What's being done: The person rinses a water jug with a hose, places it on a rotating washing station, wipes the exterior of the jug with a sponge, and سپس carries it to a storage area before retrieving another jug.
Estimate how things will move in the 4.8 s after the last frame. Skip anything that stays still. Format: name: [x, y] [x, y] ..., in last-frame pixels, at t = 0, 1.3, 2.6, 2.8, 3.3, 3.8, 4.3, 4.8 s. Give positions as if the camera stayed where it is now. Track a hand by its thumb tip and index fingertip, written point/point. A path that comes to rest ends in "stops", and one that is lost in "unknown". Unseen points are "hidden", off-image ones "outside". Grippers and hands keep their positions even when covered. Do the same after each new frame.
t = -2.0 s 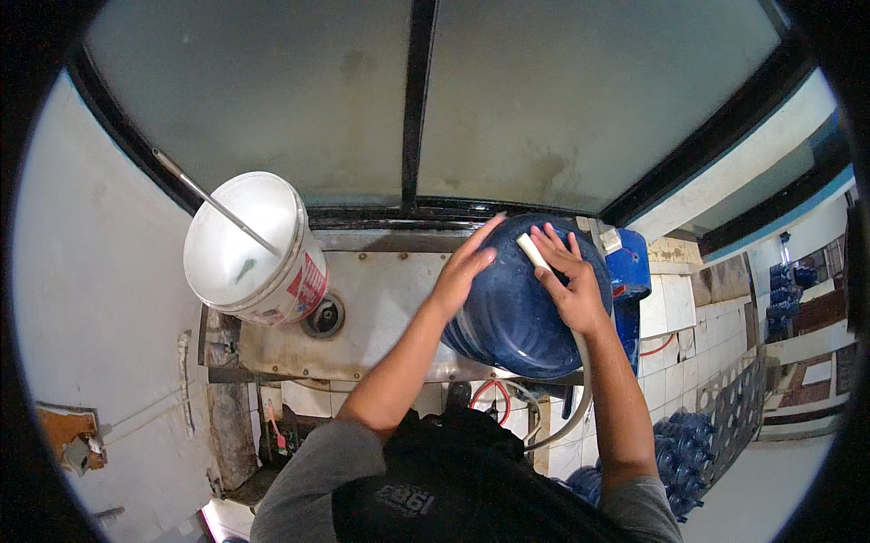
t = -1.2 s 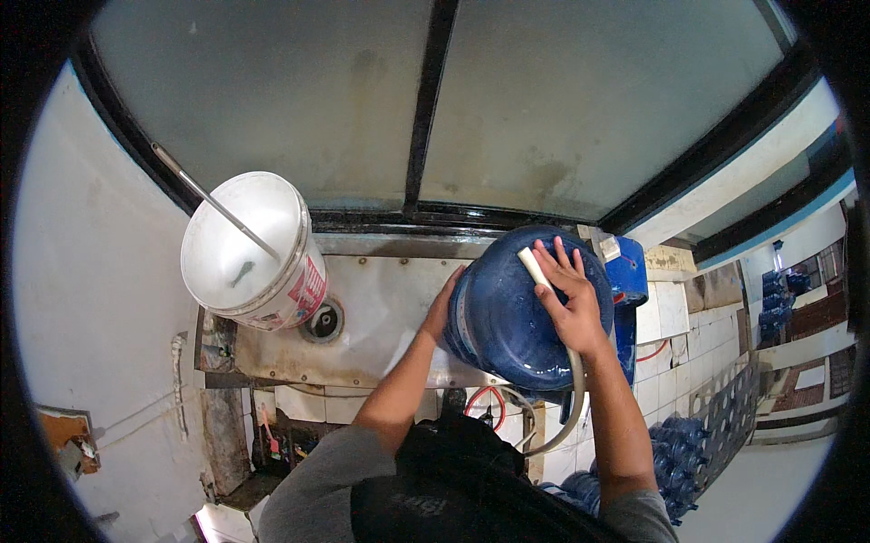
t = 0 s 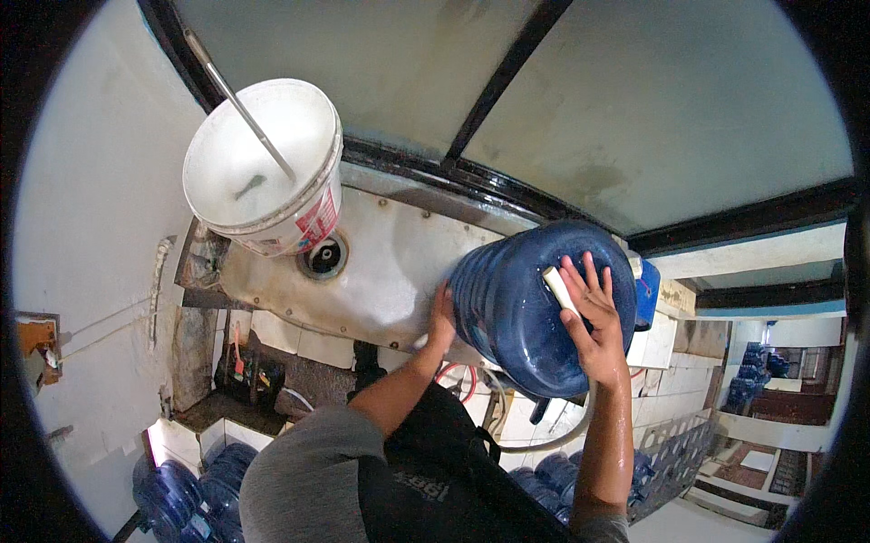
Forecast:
blue water jug: [540, 307] [541, 305] [552, 301] [558, 302] [557, 308] [552, 309] [563, 302] [561, 300]
left hand: [454, 281]/[451, 268] [489, 248]/[500, 243] [497, 237]/[507, 227] [523, 287]/[501, 237] [529, 291]/[535, 223] [568, 262]/[606, 232] [522, 300]/[522, 234] [510, 260]/[528, 225]
right hand: [564, 309]/[558, 270] [562, 303]/[560, 264] [557, 289]/[555, 251] [556, 289]/[556, 250] [582, 275]/[595, 236] [584, 297]/[592, 255] [556, 304]/[557, 259] [556, 299]/[556, 255]

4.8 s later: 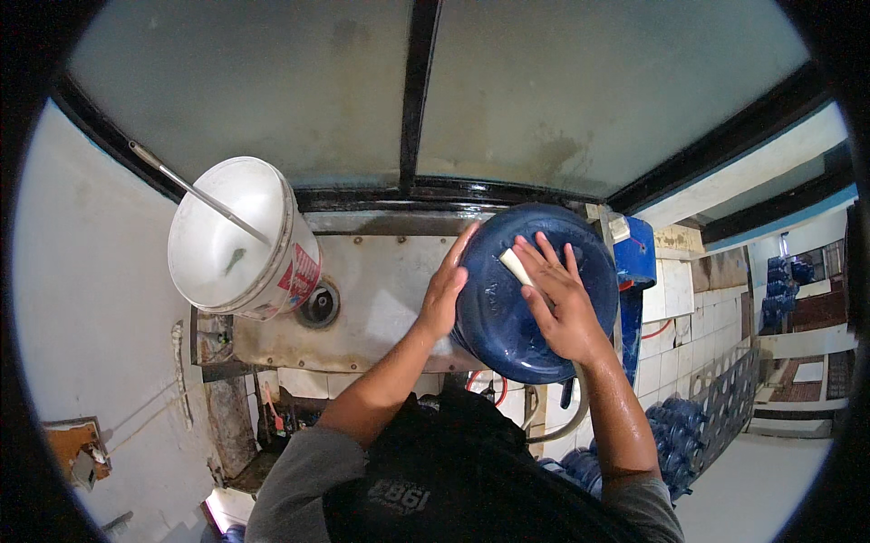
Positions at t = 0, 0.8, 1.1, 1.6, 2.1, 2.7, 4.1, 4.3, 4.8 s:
blue water jug: [533, 292] [521, 295] [517, 298] [522, 298] [532, 292] [525, 298] [527, 296] [531, 295] [537, 292]
white hose: [580, 377] [548, 382] [540, 380] [538, 382] [539, 376] [539, 369] [568, 400] [591, 415] [682, 438]
left hand: [469, 269]/[484, 227] [470, 234]/[486, 228] [461, 287]/[462, 260] [454, 285]/[459, 262] [458, 282]/[459, 263] [442, 290]/[448, 278] [461, 232]/[485, 229] [517, 225]/[515, 199] [575, 298]/[602, 250]

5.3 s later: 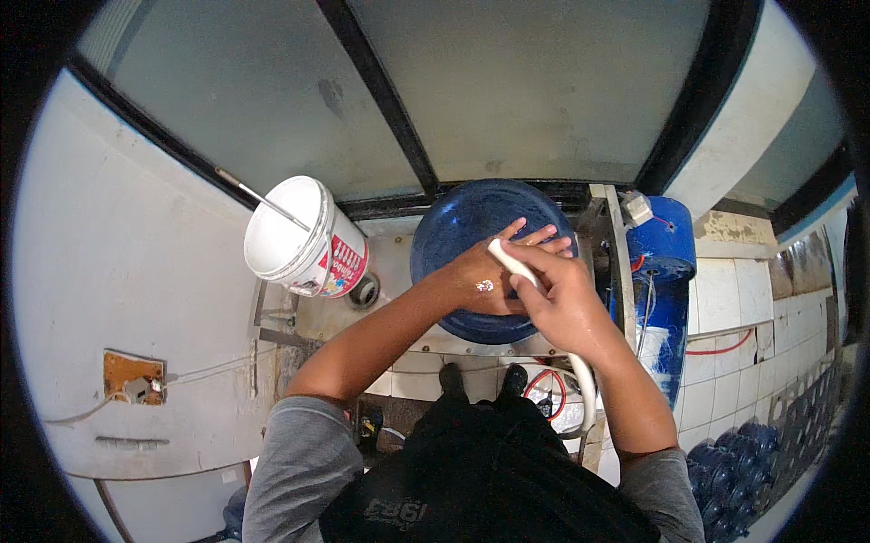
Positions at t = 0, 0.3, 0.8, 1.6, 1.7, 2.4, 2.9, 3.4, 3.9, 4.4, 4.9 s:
blue water jug: [489, 258] [489, 258] [502, 258] [486, 257] [486, 257] [486, 257] [486, 257] [488, 253] [494, 247] [514, 376] [576, 510]
white hose: [580, 367] [566, 367] [523, 402] [581, 341] [580, 340] [568, 311] [575, 337] stops
left hand: [537, 301]/[552, 237] [529, 295]/[542, 239] [444, 262]/[435, 242] [585, 349]/[586, 360] [586, 330]/[590, 343] [536, 311]/[535, 289] [583, 286]/[550, 230] [377, 260]/[378, 272] [378, 227]/[427, 219] [422, 288]/[479, 295] [581, 464]/[592, 458]
right hand: [513, 280]/[500, 246] [510, 284]/[496, 255] [502, 309]/[492, 269] [596, 318]/[600, 308] [584, 375]/[594, 360] [559, 250]/[563, 248] [568, 191]/[545, 181] [561, 208]/[549, 198] [592, 268]/[577, 241] [537, 474]/[583, 438] outside

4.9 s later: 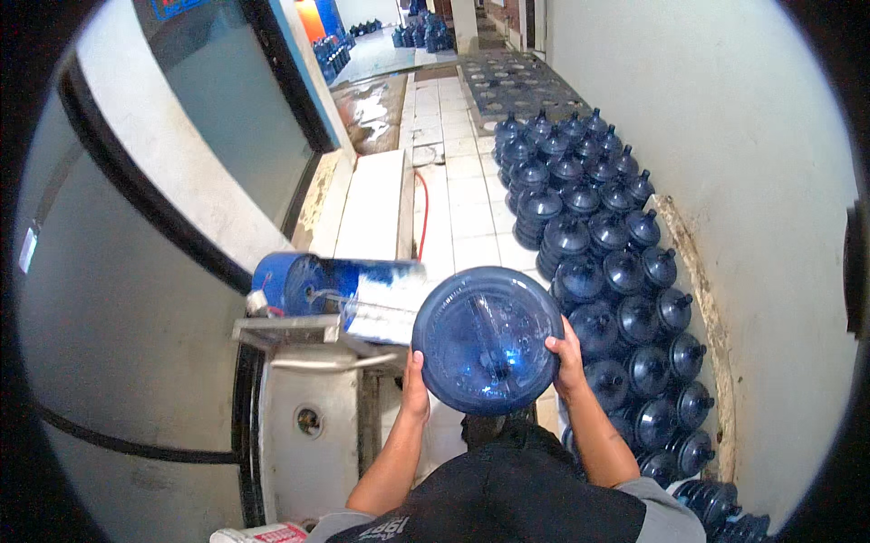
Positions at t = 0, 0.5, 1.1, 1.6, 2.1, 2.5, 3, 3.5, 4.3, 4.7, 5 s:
blue water jug: [487, 341] [522, 250] [500, 153] [467, 119] [450, 88] [478, 75] [491, 61] [527, 62] [577, 91] stops
left hand: [413, 353]/[429, 340] [471, 255]/[468, 256] [469, 138]/[459, 139] [445, 106]/[436, 110] [432, 78]/[425, 81] [461, 56]/[459, 58] [477, 46]/[474, 49] [513, 44]/[518, 47] [569, 81]/[569, 78] [568, 82]/[568, 81] [540, 78]/[542, 80]
right hand: [550, 342]/[543, 312] [576, 233]/[569, 216] [534, 140]/[539, 135] [495, 109]/[497, 105] [472, 80]/[475, 77] [493, 72]/[502, 74] [504, 56]/[512, 59] [530, 57]/[540, 63] [584, 87]/[591, 94] [580, 89]/[588, 93] [553, 90]/[556, 93]

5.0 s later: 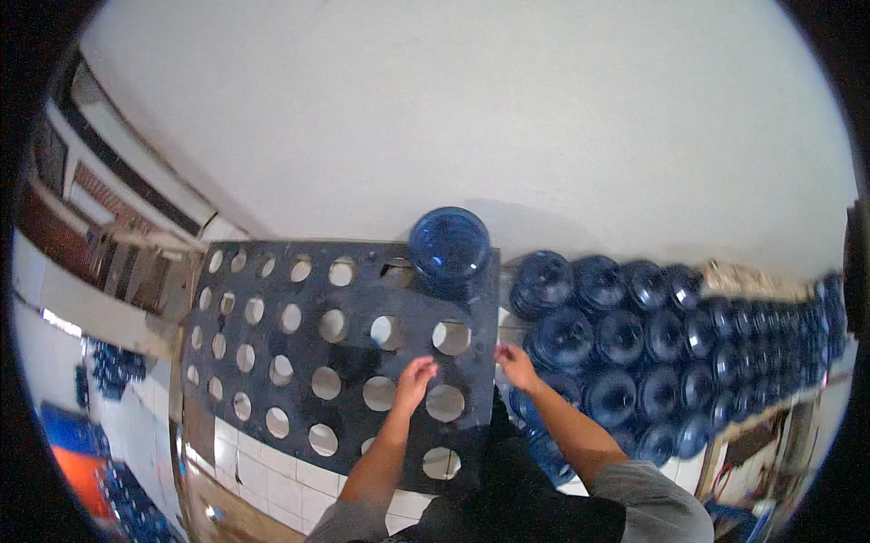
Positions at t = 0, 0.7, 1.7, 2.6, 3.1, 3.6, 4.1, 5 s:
left hand: [434, 368]/[433, 360] [452, 481]/[446, 476] [647, 456]/[643, 450] [769, 416]/[765, 412] [768, 400]/[764, 401] [824, 393]/[822, 391] [832, 385]/[829, 384] unknown
right hand: [497, 357]/[497, 350] outside outside [790, 471]/[786, 469] [797, 453]/[794, 453] [830, 390]/[830, 389] [842, 341]/[844, 338] unknown

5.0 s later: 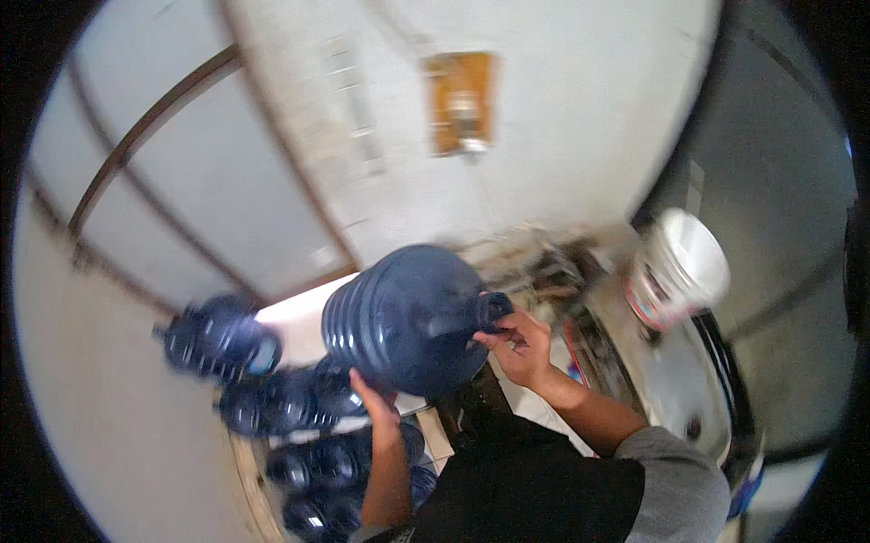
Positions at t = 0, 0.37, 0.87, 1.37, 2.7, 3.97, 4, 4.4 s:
white hose: [688, 489] [688, 489] [688, 489] [710, 483] [792, 413] [798, 394] [797, 392] [792, 389]
blue water jug: [408, 320] [617, 374] [745, 379] [756, 386] [738, 374] [740, 360] [741, 357] [736, 342]
left hand: [354, 372]/[363, 360] [531, 381]/[515, 371] [742, 383]/[756, 343] [771, 364]/[775, 343] [775, 364]/[777, 348] [769, 337]/[771, 319] [770, 335]/[771, 317] [764, 325]/[769, 306]
right hand: [480, 337]/[494, 329] [673, 409]/[681, 410] [764, 374]/[768, 371] [702, 472]/[705, 477] [779, 446]/[775, 443] [780, 423]/[779, 418] stops

